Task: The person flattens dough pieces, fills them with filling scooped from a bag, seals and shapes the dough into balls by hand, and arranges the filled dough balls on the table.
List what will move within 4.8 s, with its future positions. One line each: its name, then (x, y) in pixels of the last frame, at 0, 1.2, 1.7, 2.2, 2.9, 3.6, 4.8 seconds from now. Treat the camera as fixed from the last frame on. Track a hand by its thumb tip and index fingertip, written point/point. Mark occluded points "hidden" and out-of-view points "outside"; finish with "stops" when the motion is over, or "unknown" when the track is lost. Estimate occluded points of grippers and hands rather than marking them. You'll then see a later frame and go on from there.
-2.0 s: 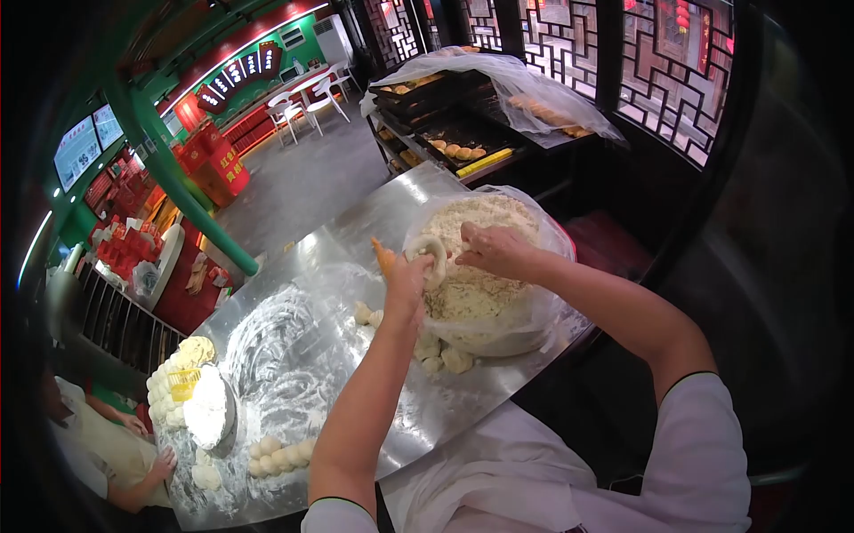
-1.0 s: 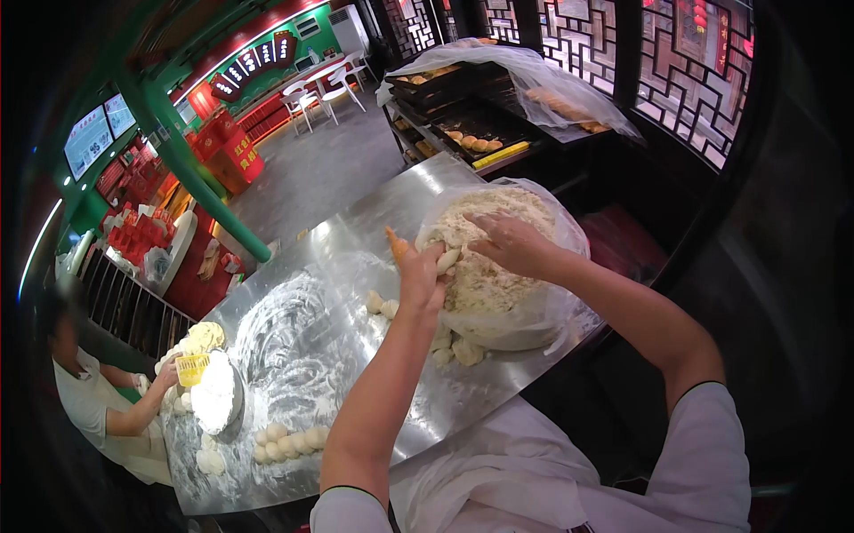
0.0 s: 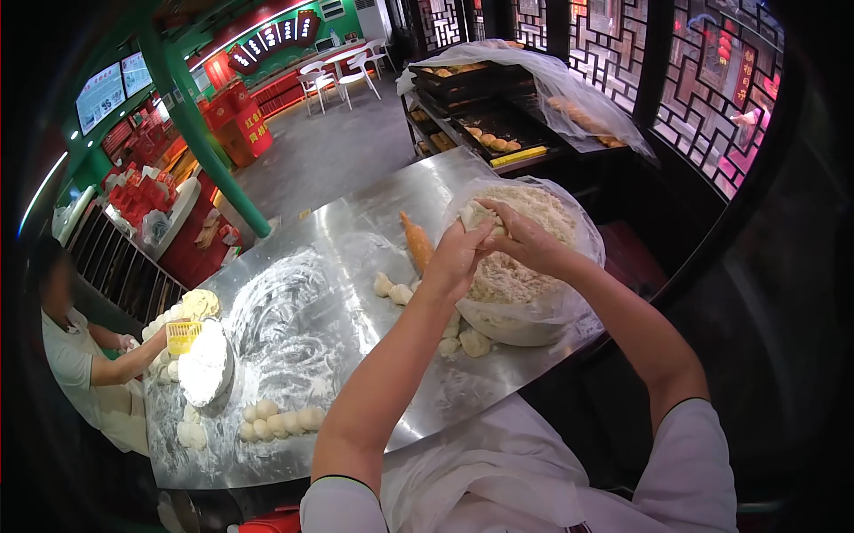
dough piece: (479, 219) (389, 346) (368, 376) (380, 372) (380, 383) (383, 405) (279, 404)
left hand: (484, 215)/(490, 212) (380, 348)/(391, 336) (363, 380)/(368, 372) (351, 367)/(389, 372) (349, 367)/(366, 361) (357, 371)/(381, 377) (377, 348)/(370, 330)
right hand: (482, 248)/(482, 213) (377, 337)/(375, 329) (351, 385)/(351, 370) (369, 385)/(372, 368) (353, 355)/(352, 335) (370, 389)/(376, 390) (471, 355)/(471, 351)

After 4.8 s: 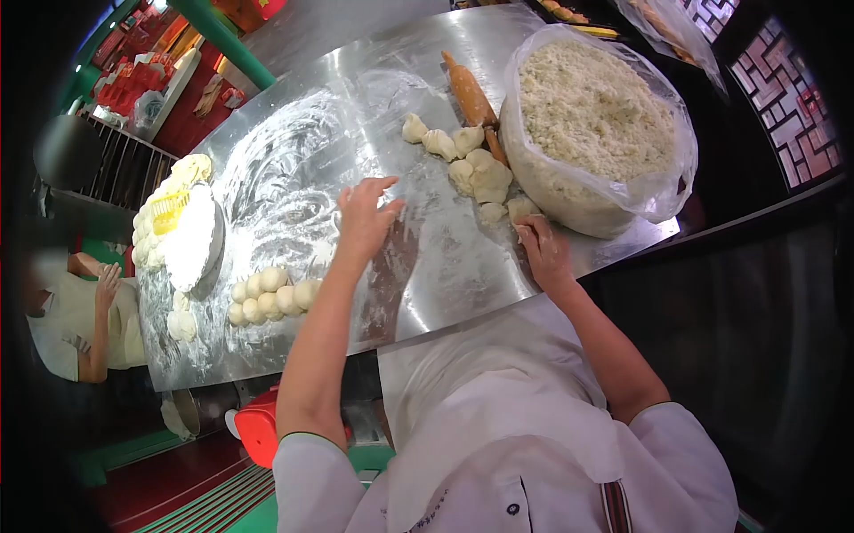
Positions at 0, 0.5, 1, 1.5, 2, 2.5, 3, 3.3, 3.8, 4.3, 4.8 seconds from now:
dough piece: (462, 175) (406, 197) (411, 230) (414, 258) (404, 240) (334, 256) (312, 280) (338, 285) (366, 281) (402, 223) (553, 91)
left hand: (402, 206)/(395, 182) (420, 208)/(402, 182) (428, 236)/(416, 205) (421, 232)/(406, 201) (413, 245)/(405, 226) (334, 256)/(339, 239) (317, 278)/(304, 254) (344, 279)/(337, 259) (365, 279)/(371, 263) (395, 224)/(408, 193) (573, 85)/(573, 84)
right hand: (522, 231)/(522, 226) (521, 234)/(522, 230) (493, 225)/(497, 217) (489, 245)/(493, 231) (428, 253)/(423, 240) (467, 206)/(456, 195) (382, 315)/(373, 283) (402, 281)/(394, 237) (593, 83)/(612, 70) (558, 130)/(568, 115) (614, 124)/(608, 90)

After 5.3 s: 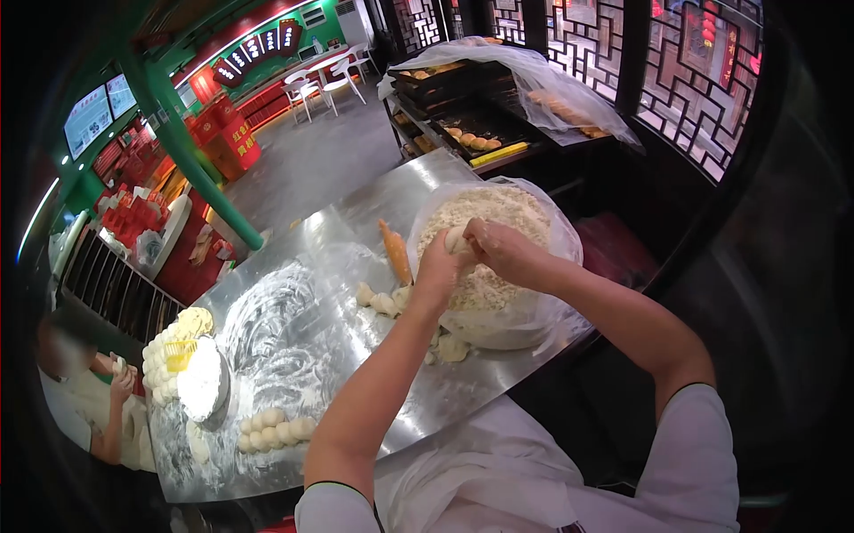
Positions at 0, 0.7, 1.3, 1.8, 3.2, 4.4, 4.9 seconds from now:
dough piece: (458, 241) (391, 282) (391, 294) (354, 366) hidden (341, 403) (359, 415)
left hand: (478, 242)/(470, 235) (382, 262)/(393, 248) (380, 280)/(403, 274) (366, 368)/(376, 354) (335, 394)/(371, 407) (312, 382)/(335, 386) (340, 374)/(373, 380)
right hand: (474, 257)/(470, 242) (409, 303)/(402, 251) (405, 319)/(397, 259) (360, 365)/(354, 357) (365, 392)/(373, 389) (342, 409)/(346, 399) (354, 394)/(358, 395)

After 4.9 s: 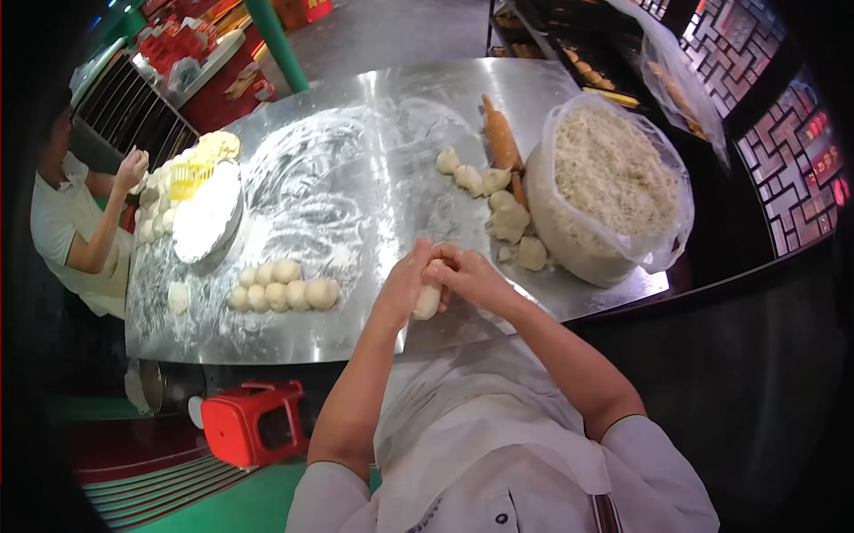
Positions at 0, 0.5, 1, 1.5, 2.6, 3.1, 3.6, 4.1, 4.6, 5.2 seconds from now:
dough piece: (427, 297) (419, 288) (311, 271) stops
dough piece: (468, 179) (468, 179) (468, 179) (469, 178) hidden (428, 263) (398, 277) (369, 268) (390, 280) (398, 272)
left hand: (420, 238)/(450, 259) (414, 252)/(435, 265) (319, 254)/(306, 262) (468, 188)/(461, 163) (459, 259)/(456, 226) (426, 267)/(417, 246) (403, 275)/(404, 258) (374, 261)/(369, 246) (389, 273)/(393, 257) (401, 265)/(405, 256)
right hand: (428, 269)/(426, 272) (463, 246)/(464, 244) (507, 271)/(504, 263) (508, 270)/(505, 260) (507, 270)/(506, 261) (508, 268)/(505, 258) (458, 259)/(457, 257) (397, 347)/(385, 321) (563, 165)/(563, 149) (596, 164)/(605, 156)

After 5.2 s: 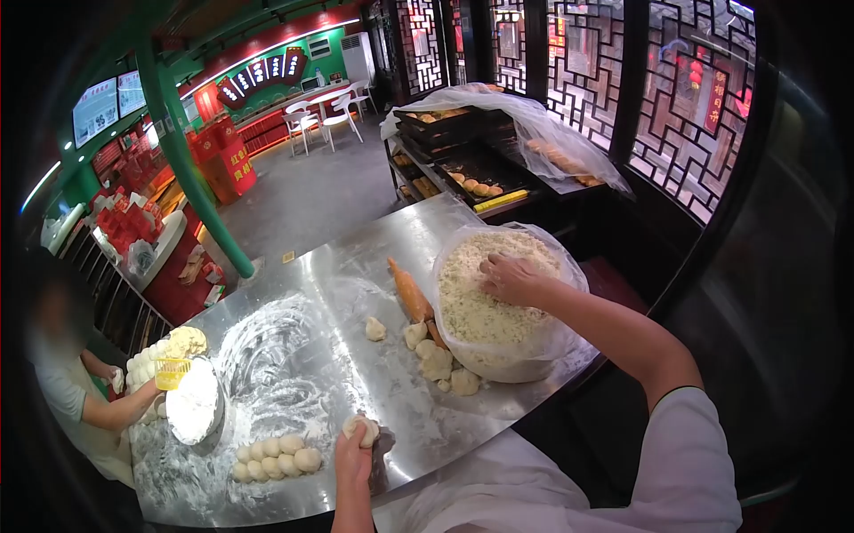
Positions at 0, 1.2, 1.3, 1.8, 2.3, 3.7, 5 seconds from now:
dough piece: (360, 430) (483, 278) (478, 277) (472, 286) (413, 341) (393, 409) (355, 436)
left hand: (359, 425)/(361, 417) (501, 277)/(493, 273) (494, 277)/(486, 269) (471, 279)/(465, 263) (396, 328)/(414, 322) (345, 413)/(381, 417) (344, 412)/(358, 410)
right hand: (479, 293)/(487, 279) (496, 290)/(493, 276) (499, 286)/(499, 271) (491, 307)/(491, 258) (411, 358)/(406, 326) (379, 418)/(389, 415) (411, 405)/(406, 398)

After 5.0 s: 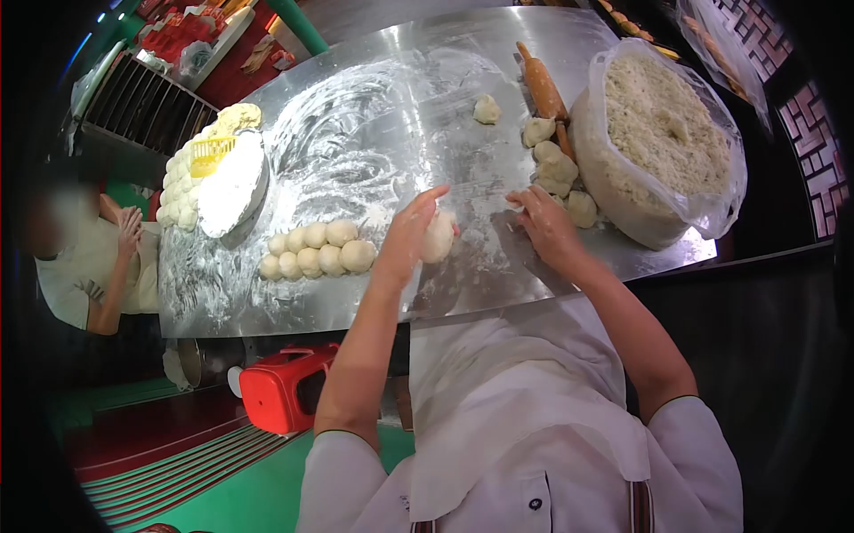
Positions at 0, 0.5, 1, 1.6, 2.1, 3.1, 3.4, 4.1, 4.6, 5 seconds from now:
dough piece: (436, 236) (366, 230) stops
dough piece: (487, 109) (487, 109) (487, 109) (494, 111) (480, 227) (470, 228) (454, 216) (427, 238) (488, 222) (617, 114)
left hand: (432, 200)/(449, 201) (366, 175)/(364, 188) (333, 149)/(302, 152) (499, 124)/(497, 99) (486, 232)/(489, 210) (466, 226)/(454, 206) (459, 216)/(455, 211) (429, 231)/(429, 217) (502, 223)/(497, 202) (629, 106)/(630, 100)
right hand: (520, 215)/(517, 203) (551, 218)/(555, 217) (510, 254)/(507, 212) (512, 249)/(514, 211) (548, 227)/(544, 214) (540, 236)/(540, 227) (468, 231)/(464, 209) (566, 157)/(571, 123) (648, 123)/(659, 115) (647, 133)/(659, 132)

